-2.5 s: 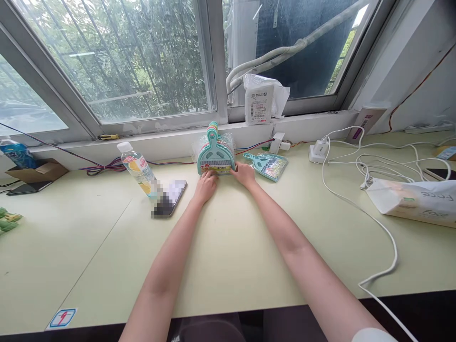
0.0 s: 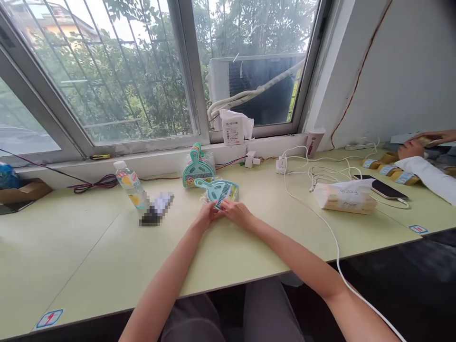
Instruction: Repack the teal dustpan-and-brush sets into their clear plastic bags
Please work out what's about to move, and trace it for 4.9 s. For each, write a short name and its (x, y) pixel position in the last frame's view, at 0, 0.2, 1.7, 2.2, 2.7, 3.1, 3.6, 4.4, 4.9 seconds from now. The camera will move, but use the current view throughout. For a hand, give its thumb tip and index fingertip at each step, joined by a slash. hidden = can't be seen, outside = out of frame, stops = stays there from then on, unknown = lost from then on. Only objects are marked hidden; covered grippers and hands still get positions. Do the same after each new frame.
teal dustpan: (220, 192) (212, 186) (239, 184) (235, 188) (222, 196) (227, 202) (233, 210) (237, 210) (238, 206)
teal hand brush with blue bristles: (219, 192) (211, 185) (237, 184) (233, 187) (221, 195) (226, 199) (231, 208) (235, 207) (235, 205)
yellow printed label card: (231, 195) (224, 191) (246, 189) (242, 192) (240, 197) (273, 187) stops
clear plastic bag: (222, 193) (215, 187) (167, 191) (171, 197) stops
left hand: (218, 200)/(218, 198) (213, 197)/(212, 190) (163, 196)/(163, 196) (197, 201)/(195, 199) (209, 197)/(212, 198) (212, 197)/(215, 201) (221, 200)/(223, 210) (223, 201)/(224, 211) (222, 199)/(225, 206)
right hand: (221, 209)/(221, 210) (228, 196)/(228, 198) (247, 189)/(251, 184) (244, 191)/(247, 187) (239, 194)/(240, 198) (252, 184)/(251, 196) (228, 198)/(235, 200) (232, 198)/(236, 198) (234, 195)/(239, 198)

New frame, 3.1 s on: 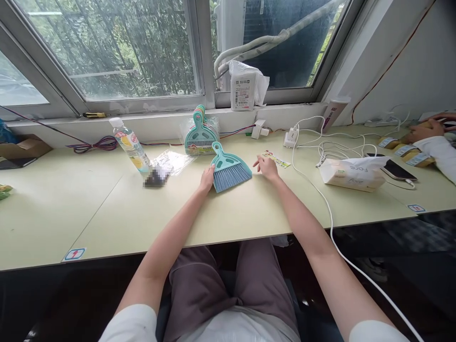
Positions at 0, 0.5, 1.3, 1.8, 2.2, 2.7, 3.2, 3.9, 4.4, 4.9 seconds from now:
teal dustpan: (229, 170) (235, 178) (240, 178) (241, 175) (218, 160) (223, 177) (224, 176) (224, 176) (224, 176) (225, 185)
teal hand brush with blue bristles: (229, 168) (233, 176) (237, 176) (238, 174) (256, 160) (261, 173) (255, 171) (257, 171) (254, 173) (257, 176)
left hand: (214, 165)/(217, 169) (224, 169)/(224, 178) (225, 169)/(226, 179) (224, 167)/(227, 175) (202, 163)/(206, 170) (204, 167)/(203, 173) (202, 166)/(201, 173) (203, 166)/(202, 173) (207, 165)/(205, 175) (211, 172)/(203, 179)
right hand: (257, 155)/(254, 167) (231, 167)/(237, 169) (235, 167)/(238, 168) (237, 164)/(242, 167) (255, 149)/(254, 154) (258, 164)/(259, 165) (260, 161)/(263, 162) (259, 163)/(261, 164) (250, 166)/(254, 166) (252, 170)/(253, 169)

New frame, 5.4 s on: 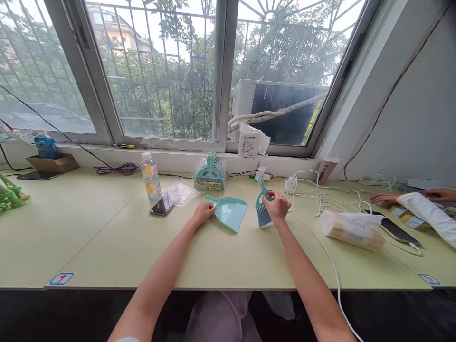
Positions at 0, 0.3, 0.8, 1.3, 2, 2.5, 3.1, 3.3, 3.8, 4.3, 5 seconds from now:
teal dustpan: (230, 212) (237, 216) (244, 221) (248, 220) (249, 217) (249, 217) (251, 224) (249, 227) (250, 219) (242, 216) (225, 203)
teal hand brush with blue bristles: (264, 203) (253, 211) (242, 222) (245, 220) (247, 218) (247, 218) (247, 224) (246, 227) (246, 218) (241, 214) (224, 202)
yellow printed label card: (280, 203) (280, 203) (280, 203) (280, 203) (280, 203) (280, 203) (280, 203) (280, 203) (280, 203) (280, 203) (263, 203)
left hand: (215, 208)/(210, 214) (225, 210)/(219, 220) (220, 205)/(223, 201) (223, 211)/(228, 207) (224, 213)/(230, 214) (225, 213)/(229, 214) (227, 210)/(231, 212) (227, 210)/(230, 211) (225, 200)/(226, 199) (234, 210)/(231, 203) (220, 203)/(217, 199)
right hand: (265, 196)/(267, 196) (253, 201)/(254, 201) (239, 213)/(241, 212) (238, 213)/(239, 214) (239, 212)/(237, 213) (239, 213)/(237, 213) (241, 216)/(239, 208) (240, 218)/(238, 205) (243, 208)/(248, 195) (255, 199)/(255, 192) (260, 204)/(263, 198)

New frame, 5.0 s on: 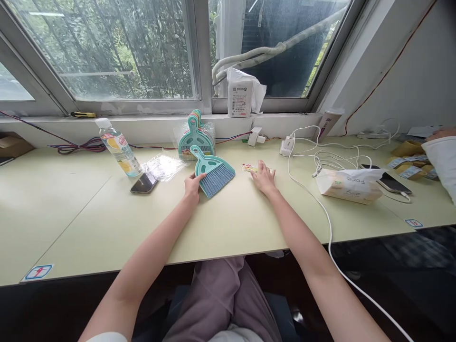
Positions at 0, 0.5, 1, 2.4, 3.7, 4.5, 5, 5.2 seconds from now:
teal dustpan: (212, 174) (213, 174) (215, 175) (217, 174) (219, 175) (221, 174) stops
teal hand brush with blue bristles: (212, 173) (212, 173) (214, 174) (216, 173) (218, 174) (220, 173) stops
yellow printed label card: (255, 169) (253, 172) (255, 171) (254, 170) (252, 164) (244, 189) stops
right hand: (251, 171)/(255, 164) (245, 174)/(248, 171) (247, 174)/(250, 172) (249, 177)/(249, 175) (250, 161)/(248, 157) (242, 178)/(243, 163) (246, 190)/(244, 185) (244, 193)/(241, 182)

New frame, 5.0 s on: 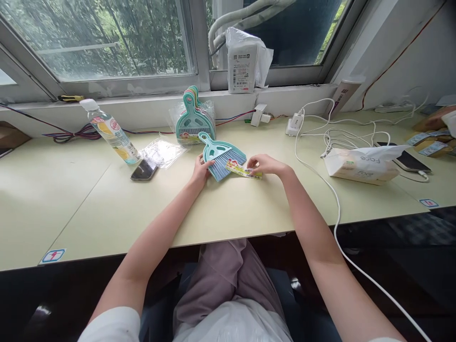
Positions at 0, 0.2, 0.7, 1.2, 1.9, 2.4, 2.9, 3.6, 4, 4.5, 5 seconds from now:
yellow printed label card: (244, 170) (244, 170) (245, 175) (232, 170) (229, 173) (223, 161) (229, 162) stops
left hand: (215, 161)/(207, 153) (215, 161)/(208, 153) (216, 162)/(209, 152) (219, 159)/(216, 155) (223, 168)/(215, 155) (214, 160)/(202, 151) (219, 163)/(212, 154) (221, 164)/(216, 156) (223, 165)/(217, 153) (224, 166)/(218, 155) (224, 165)/(215, 151)
right hand: (248, 174)/(246, 169) (246, 177)/(243, 166) (243, 179)/(239, 178) (233, 168)/(230, 164) (232, 167)/(231, 165) (237, 154)/(244, 145) (232, 159)/(234, 156) stops

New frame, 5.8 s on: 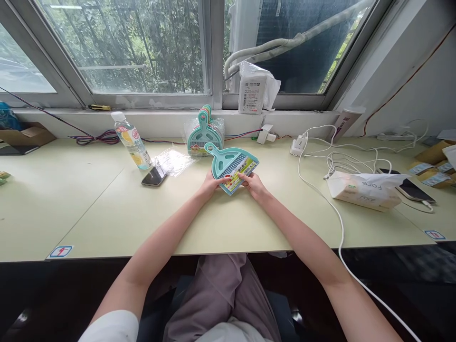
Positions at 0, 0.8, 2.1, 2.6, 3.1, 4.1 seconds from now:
teal dustpan: (232, 167) (238, 164) (237, 171) (235, 180) (229, 179) (234, 161)
teal hand brush with blue bristles: (231, 166) (237, 163) (235, 171) (233, 179) (227, 179) (233, 160)
clear plastic bag: (173, 161) (174, 162) (192, 176) (191, 176) (199, 169) (217, 144)
left hand: (231, 179)/(225, 167) (180, 169)/(187, 168) (199, 181)/(199, 181) (199, 175)/(204, 168) (210, 169)/(210, 165) (206, 159)/(207, 156)
right hand: (237, 173)/(238, 172) (242, 171)/(245, 168) (245, 175)/(245, 171) (243, 181)/(243, 176) (237, 180)/(237, 175) (238, 169)/(240, 169)

